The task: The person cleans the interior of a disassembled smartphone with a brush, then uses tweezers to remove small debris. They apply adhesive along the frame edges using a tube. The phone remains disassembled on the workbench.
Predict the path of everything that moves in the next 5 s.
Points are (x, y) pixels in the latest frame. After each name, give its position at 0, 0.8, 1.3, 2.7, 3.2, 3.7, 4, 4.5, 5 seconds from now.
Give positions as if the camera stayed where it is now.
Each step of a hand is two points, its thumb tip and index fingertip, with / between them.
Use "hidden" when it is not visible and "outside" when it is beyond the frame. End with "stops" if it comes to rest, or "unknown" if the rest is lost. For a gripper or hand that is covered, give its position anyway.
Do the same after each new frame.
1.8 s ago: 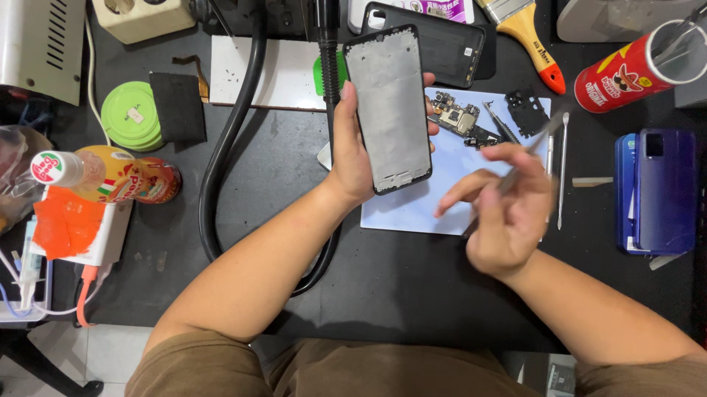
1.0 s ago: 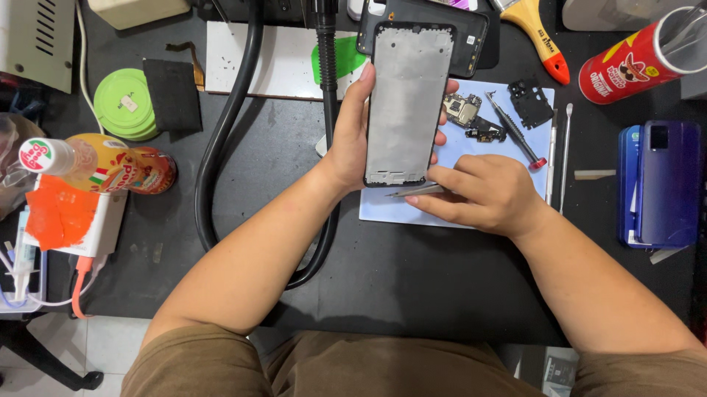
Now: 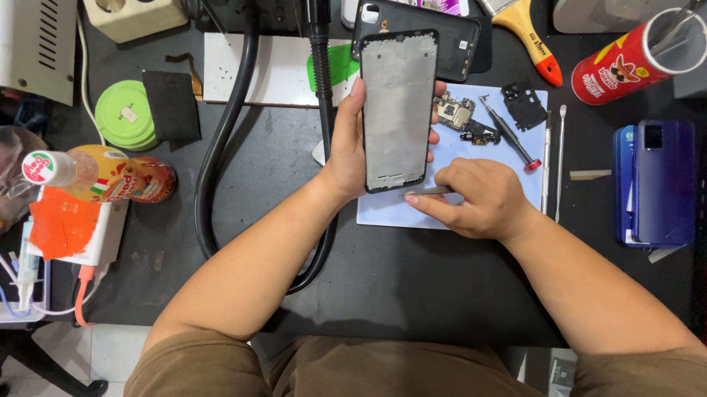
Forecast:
silver metal tweezers: (444, 191) (476, 162) (467, 171) (473, 167) (473, 170) (472, 168) (475, 168) (474, 169) (471, 172)
left hand: (354, 76)/(436, 83) (360, 76)/(443, 88) (344, 74)/(432, 76) (344, 66)/(429, 76) (347, 76)/(425, 74) (346, 73)/(426, 71) (349, 72)/(427, 72) (350, 71)/(431, 74) (349, 72)/(432, 76)
right hand: (430, 201)/(412, 201) (434, 166)/(419, 160) (425, 185)/(409, 188) (433, 182)/(411, 179) (429, 185)/(409, 183) (439, 179)/(412, 179) (436, 180)/(411, 178) (424, 185)/(406, 183) (429, 186)/(406, 183)

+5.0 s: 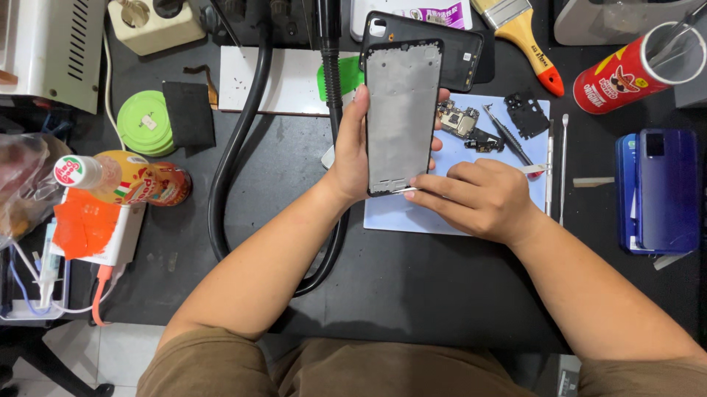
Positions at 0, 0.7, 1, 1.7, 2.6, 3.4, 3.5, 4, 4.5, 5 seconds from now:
phone frame with gray inner panel: (401, 117) (401, 119) (401, 118) (401, 117) (374, 169) (448, 181) stops
silver metal tweezers: (475, 180) (477, 178) (478, 178) (482, 177) (469, 177) (533, 152) (533, 152) (541, 152) stops
left hand: (357, 85)/(436, 88) (357, 86)/(435, 86) (356, 85)/(435, 86) (359, 91)/(431, 87) (372, 230)/(378, 99) (478, 211)/(439, 175) (478, 210)/(438, 176) (478, 222)/(444, 178) stops
right hand: (434, 194)/(411, 190) (438, 193)/(414, 187) (439, 190)/(416, 188) (435, 191)/(418, 189) (439, 168)/(454, 147) (511, 130)/(513, 146) (511, 130)/(513, 149) (517, 122)/(523, 149) (521, 118)/(527, 150) (517, 116)/(524, 150)

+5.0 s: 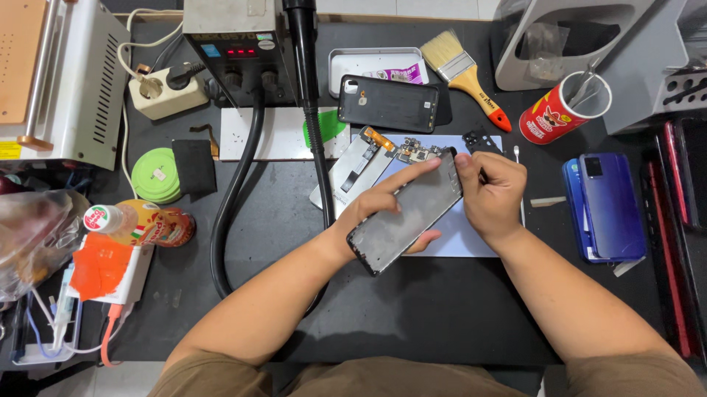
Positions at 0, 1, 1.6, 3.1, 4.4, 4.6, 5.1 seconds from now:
phone frame with gray inner panel: (405, 211) (404, 203) (382, 181) (384, 184) (384, 181) (387, 182) (393, 190)
silver metal tweezers: (482, 179) (460, 175) (466, 187) (517, 198) (545, 216) stops
left hand: (435, 242)/(393, 205) (431, 227)/(398, 191) (402, 196)/(379, 150) (384, 160)/(396, 142) (377, 156)/(403, 165) (386, 167)/(401, 156) (402, 190)/(414, 157)
right hand: (457, 153)/(469, 179) (449, 154)/(454, 155) (450, 192)/(464, 171) (526, 216)/(533, 195) (510, 200)/(516, 194) (466, 208)/(470, 215) (414, 240)/(440, 166)

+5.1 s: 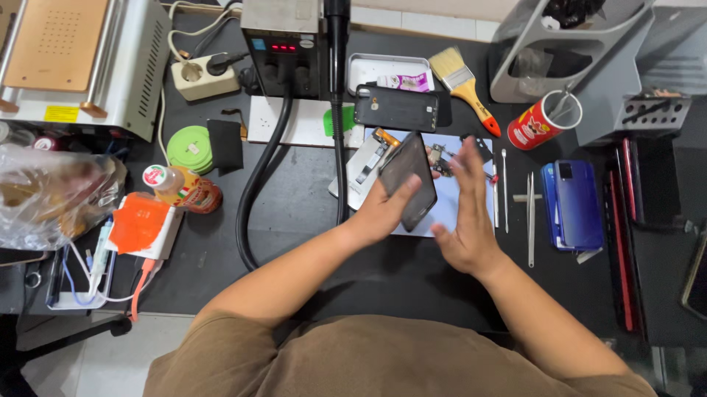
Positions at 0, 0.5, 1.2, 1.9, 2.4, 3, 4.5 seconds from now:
phone frame with gray inner panel: (408, 180) (375, 184) (383, 191) (430, 219) (419, 214) (421, 216) (414, 227)
purple and white adhesive tube: (405, 82) (405, 82) (390, 74) (473, 137) (483, 150) (483, 162) (426, 189)
small black tube cap: hidden hidden hidden (488, 91) (497, 100) (476, 115) (389, 185)
left hand: (417, 179)/(427, 153) (335, 152)/(389, 150) (358, 150)/(407, 169) (455, 248)/(443, 195) (442, 241)/(430, 192) (447, 244)/(432, 200) (411, 182)/(392, 190)
right hand: (428, 219)/(456, 157) (464, 148)/(471, 166) (397, 83)/(391, 68) (471, 144)/(496, 118) (452, 189)/(477, 149) (459, 187)/(474, 157) (436, 199)/(441, 191)

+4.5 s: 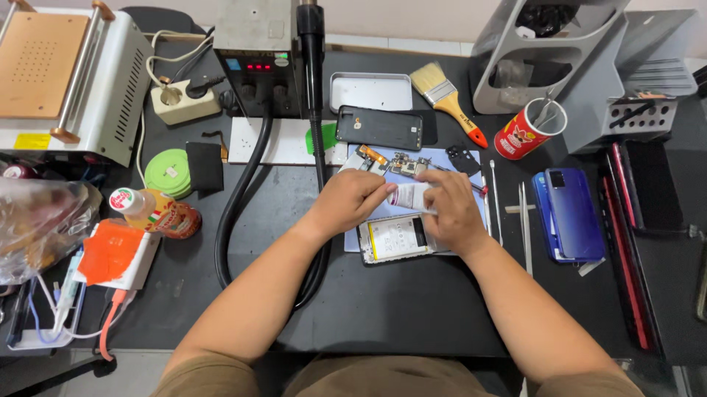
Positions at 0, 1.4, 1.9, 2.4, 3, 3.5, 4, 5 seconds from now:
phone frame with gray inner panel: (402, 237) (413, 237) (409, 222) (369, 196) (364, 194) (365, 194) (365, 198) (368, 201)
purple and white adhesive tube: (412, 195) (472, 157) (499, 149) (470, 156) (449, 168) (431, 188) (399, 160) (385, 171)
small black tube cap: (371, 193) hidden hidden (396, 210) (396, 210) (396, 210) (396, 210) hidden
left hand: (393, 187)/(374, 198) (408, 264)/(420, 211) (404, 248)/(411, 198) (345, 162)/(392, 163) (334, 161)/(387, 159) (326, 157)/(387, 152) (334, 157)/(389, 164) (341, 160)/(391, 162)
right hand: (423, 205)/(426, 195) (443, 185)/(471, 157) (473, 184)/(499, 141) (440, 185)/(466, 152) (434, 194)/(450, 190) (429, 198)/(435, 179) (400, 170)/(402, 163) (393, 178)/(399, 170)

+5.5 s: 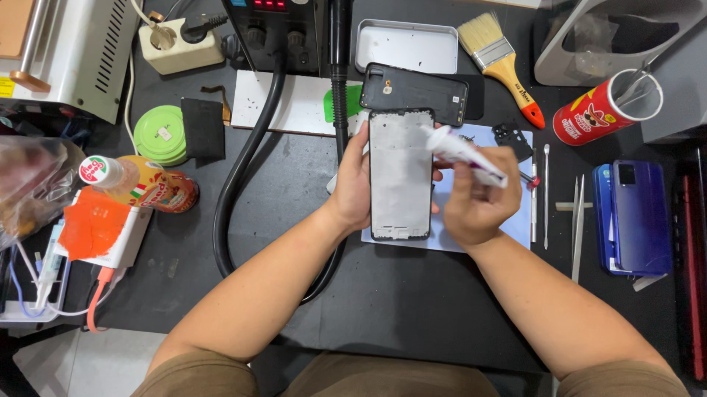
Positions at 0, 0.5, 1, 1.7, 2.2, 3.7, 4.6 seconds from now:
purple and white adhesive tube: (466, 156) (448, 154) (446, 154) (443, 155) stops
left hand: (366, 120)/(437, 128) (373, 128)/(432, 138) (373, 129)/(434, 134) (377, 132)/(435, 139) (376, 132)/(434, 139) (377, 137)/(431, 141) (378, 140)/(432, 143)
right hand: (459, 162)/(464, 151) (444, 158)/(456, 149) (442, 158)/(454, 152) (441, 156)/(452, 152) (440, 156)/(450, 152) (438, 160)/(451, 159) (438, 160)/(452, 163)

